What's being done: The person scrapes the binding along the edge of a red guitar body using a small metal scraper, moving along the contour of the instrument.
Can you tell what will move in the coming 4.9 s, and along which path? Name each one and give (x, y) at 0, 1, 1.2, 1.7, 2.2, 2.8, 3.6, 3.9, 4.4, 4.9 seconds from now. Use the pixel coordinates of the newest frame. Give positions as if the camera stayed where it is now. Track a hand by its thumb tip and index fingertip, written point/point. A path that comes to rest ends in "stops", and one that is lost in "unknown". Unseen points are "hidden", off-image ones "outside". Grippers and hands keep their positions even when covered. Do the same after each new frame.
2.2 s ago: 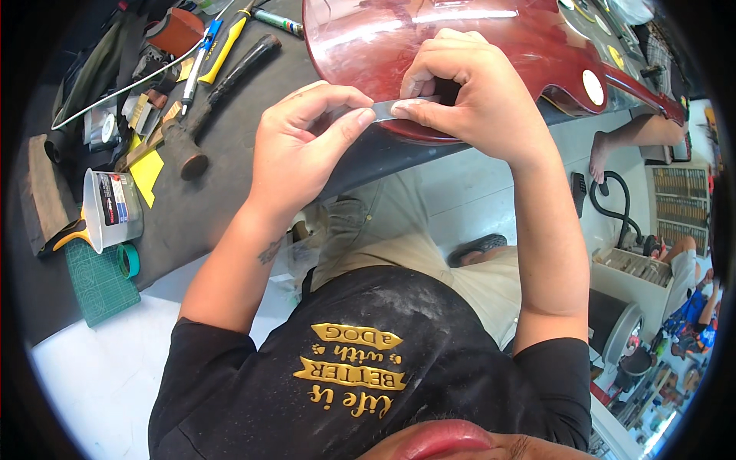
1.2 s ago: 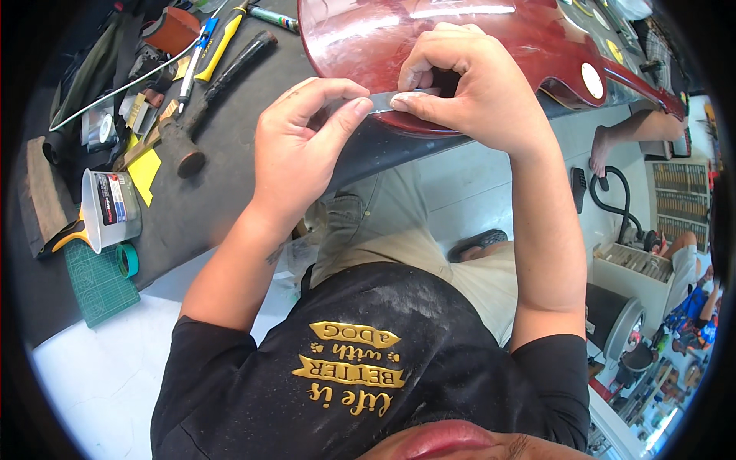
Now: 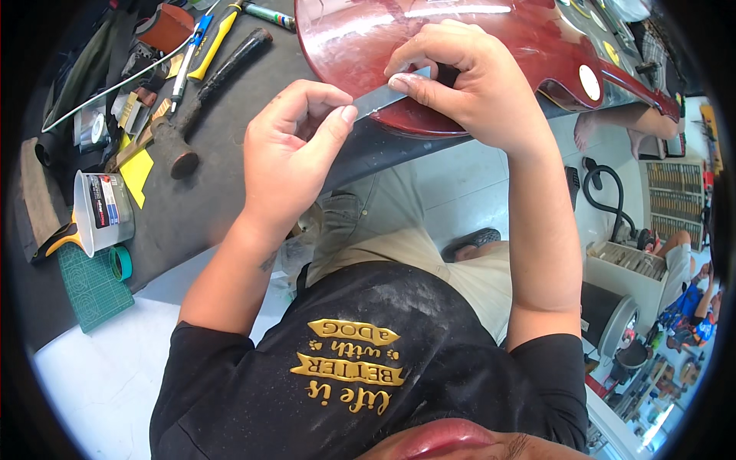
left hand: (350, 110)/(349, 103) (352, 119)/(352, 109) (351, 123)/(351, 112) (353, 131)/(355, 122) (346, 116)/(348, 103) (344, 121)/(349, 107) (346, 107)/(347, 95) (353, 107)/(354, 95) (355, 107)/(358, 95) (358, 108)/(361, 94)
right hand: (397, 88)/(399, 74) (395, 88)/(392, 78) (395, 89)/(392, 78) (396, 97)/(392, 86) (392, 87)/(394, 77) (395, 91)/(394, 80) (395, 95)/(402, 85) (401, 99)/(397, 88) (404, 99)/(398, 91) (407, 101)/(398, 90)

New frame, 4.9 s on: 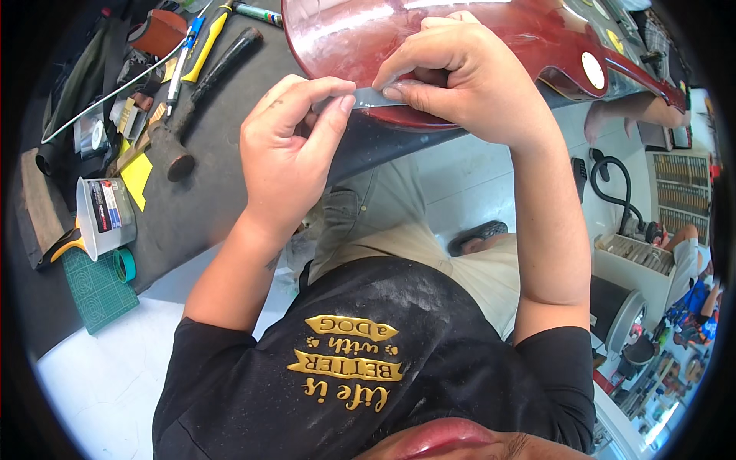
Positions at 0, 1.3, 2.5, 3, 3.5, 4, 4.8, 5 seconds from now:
small flat metal scraper blade: (369, 98) (370, 104) (367, 100) (370, 100) (394, 110) (398, 117) (388, 120) (390, 121)
left hand: (349, 103)/(351, 89) (350, 107)/(352, 94) (346, 106)/(347, 91) (347, 101)/(351, 87) (376, 80)/(387, 75) (383, 89)/(390, 81) (372, 99)/(385, 80) (375, 100)/(386, 83)
right hand: (399, 94)/(389, 83) (398, 98)/(392, 91) (397, 96)/(388, 88) (401, 99)/(403, 90) (408, 128)/(414, 110) (414, 132)/(416, 114) (401, 142)/(407, 121) (403, 143)/(410, 122)

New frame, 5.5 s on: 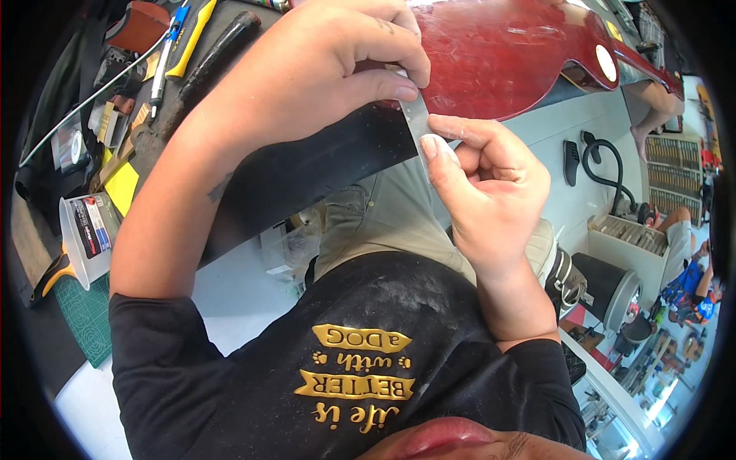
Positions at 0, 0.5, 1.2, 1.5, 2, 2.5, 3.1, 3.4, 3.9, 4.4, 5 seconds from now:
small flat metal scraper blade: (416, 121) (420, 123) (421, 126) (418, 125) (416, 122) (409, 120) (419, 121) (412, 123) (415, 124) (401, 216) (449, 185)
left hand: (404, 95)/(414, 80) (414, 95)/(421, 80) (412, 98)/(421, 88) (410, 101)/(420, 88) (412, 98)/(422, 86) (405, 91)/(416, 82) (411, 92)/(425, 78) (411, 90)/(421, 83) (403, 92)/(406, 81) (410, 85)/(419, 74) (372, 93)/(398, 74)
right hand: (428, 146)/(435, 122) (429, 148)/(436, 123) (427, 153)/(437, 132) (424, 151)/(433, 126) (420, 150)/(430, 125) (414, 147)/(421, 125) (428, 148)/(434, 130) (422, 153)/(429, 137) (428, 151)/(435, 132) (424, 252)/(441, 225) (463, 233)/(478, 202)

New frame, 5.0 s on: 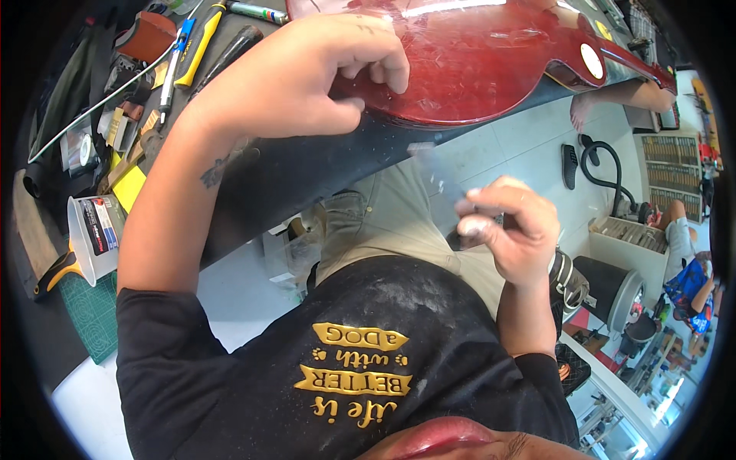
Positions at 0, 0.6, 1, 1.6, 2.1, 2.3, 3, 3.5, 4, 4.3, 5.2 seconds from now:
small flat metal scraper blade: (438, 184) (411, 119) (400, 118) (398, 117) (398, 120) (399, 119) (399, 119) (396, 120) (391, 124) (399, 121) (397, 120)
left hand: (362, 101)/(384, 83) (392, 81)/(412, 67) (391, 88)/(410, 77) (389, 87)/(411, 79) (391, 92)/(409, 85) (396, 89)/(411, 82) (398, 89)/(408, 84) (395, 92)/(405, 87) (392, 96)/(403, 93) (399, 92)/(407, 88) (401, 91)/(408, 90)
right hand: (453, 230)/(467, 199) (415, 171)/(433, 137) (397, 170)/(419, 128) (389, 168)/(414, 121) (389, 172)/(411, 130) (390, 170)/(413, 127) (391, 173)/(413, 133) (390, 173)/(411, 135) (384, 175)/(404, 139) (389, 171)/(412, 140) (390, 167)/(415, 127)

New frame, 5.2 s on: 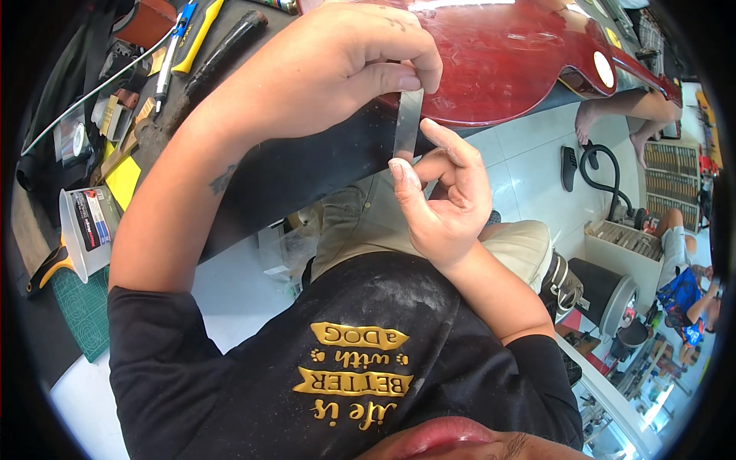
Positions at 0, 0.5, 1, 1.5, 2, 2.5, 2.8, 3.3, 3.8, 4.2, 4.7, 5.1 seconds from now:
small flat metal scraper blade: (408, 116) (408, 114) (416, 112) (403, 116) (418, 111) (412, 114) (409, 117) (419, 134) (414, 134) (415, 134) (410, 139) (417, 137)
left hand: (415, 86)/(423, 86) (411, 85)/(415, 84) (414, 83)/(423, 79) (407, 82)/(413, 78) (414, 79)/(421, 73) (410, 83)/(418, 78) (411, 85)/(421, 80) (421, 91)/(430, 77) (416, 97)/(429, 85) stops
right hand: (397, 165)/(426, 125) (400, 166)/(422, 123) (409, 164)/(430, 126) (404, 168)/(420, 129) (418, 162)/(437, 129) (412, 170)/(427, 133) (409, 172)/(426, 135) (415, 176)/(435, 138) (409, 180)/(429, 141) (412, 179)/(431, 143) (408, 184)/(426, 149) (415, 182)/(433, 147)

